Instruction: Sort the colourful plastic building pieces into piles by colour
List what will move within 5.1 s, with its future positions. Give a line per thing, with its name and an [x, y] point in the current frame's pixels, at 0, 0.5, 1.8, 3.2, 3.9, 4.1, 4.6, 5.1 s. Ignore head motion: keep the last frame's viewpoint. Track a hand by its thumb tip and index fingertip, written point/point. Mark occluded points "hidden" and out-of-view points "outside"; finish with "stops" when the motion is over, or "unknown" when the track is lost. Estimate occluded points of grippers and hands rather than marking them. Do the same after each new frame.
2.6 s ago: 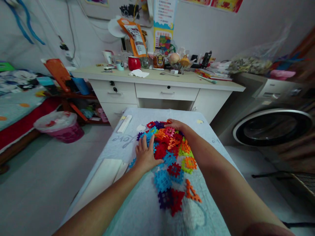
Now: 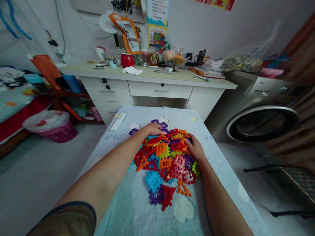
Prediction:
pile of colourful plastic building pieces: [166, 153] [163, 161] [160, 153] [160, 142] [158, 141] [159, 141] [160, 140] [161, 144]
left hand: [166, 133]/[162, 130] [164, 146]/[165, 143] [152, 180]/[149, 149] [163, 150]/[154, 132] [146, 140]/[141, 133] [144, 145]/[140, 135] [151, 152]/[141, 132] [155, 133]/[149, 123]
right hand: [185, 139]/[187, 134] [175, 131]/[174, 130] [174, 182]/[176, 150] [167, 145]/[173, 129] [164, 124]/[168, 121] [162, 127]/[164, 116] [163, 121]/[165, 122] [168, 136]/[169, 129]

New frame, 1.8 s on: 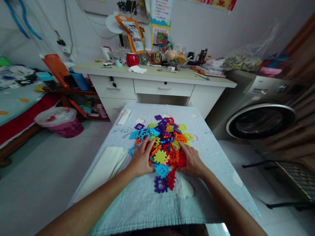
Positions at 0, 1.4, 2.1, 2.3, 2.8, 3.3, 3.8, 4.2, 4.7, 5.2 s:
pile of colourful plastic building pieces: [163, 144] [164, 134] [162, 134] [163, 134] [163, 133] [164, 137] [163, 139] [164, 140] [167, 143] [166, 146]
left hand: [157, 167]/[155, 140] [167, 141]/[159, 125] [151, 132]/[147, 126] [149, 137]/[145, 128] [155, 144]/[146, 126] [159, 126]/[153, 118] [146, 125]/[141, 123] [152, 126]/[150, 123] [161, 122]/[164, 123] [163, 120]/[161, 116]
right hand: [177, 169]/[178, 142] [170, 136]/[175, 123] [167, 119]/[171, 117] [165, 121]/[167, 112] [166, 116]/[167, 118] [171, 129]/[171, 124] [170, 118]/[171, 116] [161, 126]/[161, 123] [177, 126]/[172, 125] [176, 126]/[176, 124]

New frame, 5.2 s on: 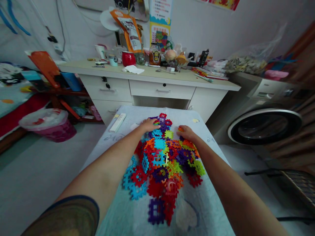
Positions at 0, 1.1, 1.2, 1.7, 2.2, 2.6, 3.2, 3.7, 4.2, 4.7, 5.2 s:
pile of colourful plastic building pieces: [164, 156] [157, 157] [161, 157] [163, 158] [165, 160] [164, 160] [161, 152] [158, 158] [161, 156] [160, 153] [157, 150]
left hand: [161, 126]/[159, 122] [147, 195]/[144, 158] [148, 186]/[144, 156] [146, 161]/[145, 144] [135, 176]/[137, 153] [157, 217]/[154, 172] [158, 169]/[153, 148] [141, 214]/[141, 171] [150, 182]/[139, 156] [154, 175]/[145, 155] [157, 181]/[152, 159]

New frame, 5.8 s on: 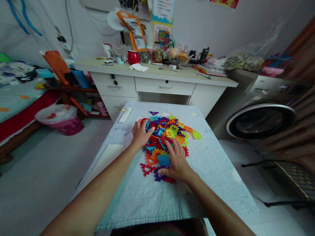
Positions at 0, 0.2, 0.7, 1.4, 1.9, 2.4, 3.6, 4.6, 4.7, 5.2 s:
pile of colourful plastic building pieces: [163, 138] [163, 139] [162, 138] [163, 139] [165, 136] [167, 136] [162, 139] [161, 139] [161, 139] [159, 144]
left hand: [153, 128]/[148, 121] [154, 130]/[152, 127] [155, 147]/[152, 135] [157, 177]/[157, 151] [165, 149]/[162, 133] [161, 130]/[157, 126] [152, 123]/[150, 121] [147, 130]/[146, 127] stops
right hand: [158, 169]/[165, 141] [163, 165]/[165, 143] [169, 141]/[170, 129] [176, 151]/[184, 136] [179, 150]/[181, 138] [180, 148]/[179, 143] [187, 125]/[186, 123] [165, 115]/[166, 118] [164, 116]/[165, 120] [152, 113]/[154, 111]

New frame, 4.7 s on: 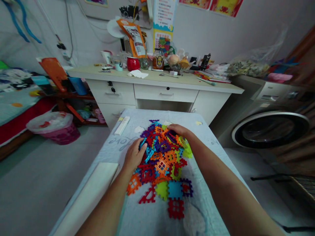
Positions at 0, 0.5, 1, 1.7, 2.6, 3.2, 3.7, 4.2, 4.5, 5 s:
pile of colourful plastic building pieces: [162, 154] [160, 160] [161, 160] [161, 159] [160, 161] [160, 159] [159, 159] [163, 154] [163, 154] [162, 158]
right hand: [166, 127]/[166, 131] [152, 123]/[154, 120] [151, 132]/[151, 133] [183, 145]/[183, 139] [172, 166]/[173, 149] [172, 193]/[177, 161] [163, 185]/[171, 161] [140, 194]/[136, 181] [139, 188]/[136, 186] [189, 144]/[187, 139]

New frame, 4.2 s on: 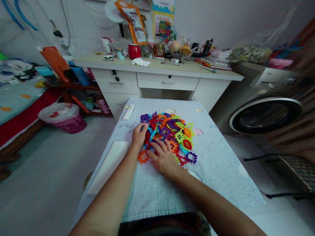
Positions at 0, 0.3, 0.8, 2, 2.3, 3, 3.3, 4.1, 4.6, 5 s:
lime green plastic frame piece: [190, 127] [190, 127] [190, 125] [195, 123] [192, 123] [196, 127] [196, 129] [199, 117] [195, 110] [195, 111]
right hand: [150, 161]/[146, 153] [149, 158]/[146, 157] [190, 125]/[188, 122] [197, 125]/[196, 125] [192, 126]/[192, 126] [200, 131]/[198, 124] [195, 130]/[198, 124] [196, 118]/[198, 118] [194, 113]/[195, 112] [193, 114]/[192, 112]

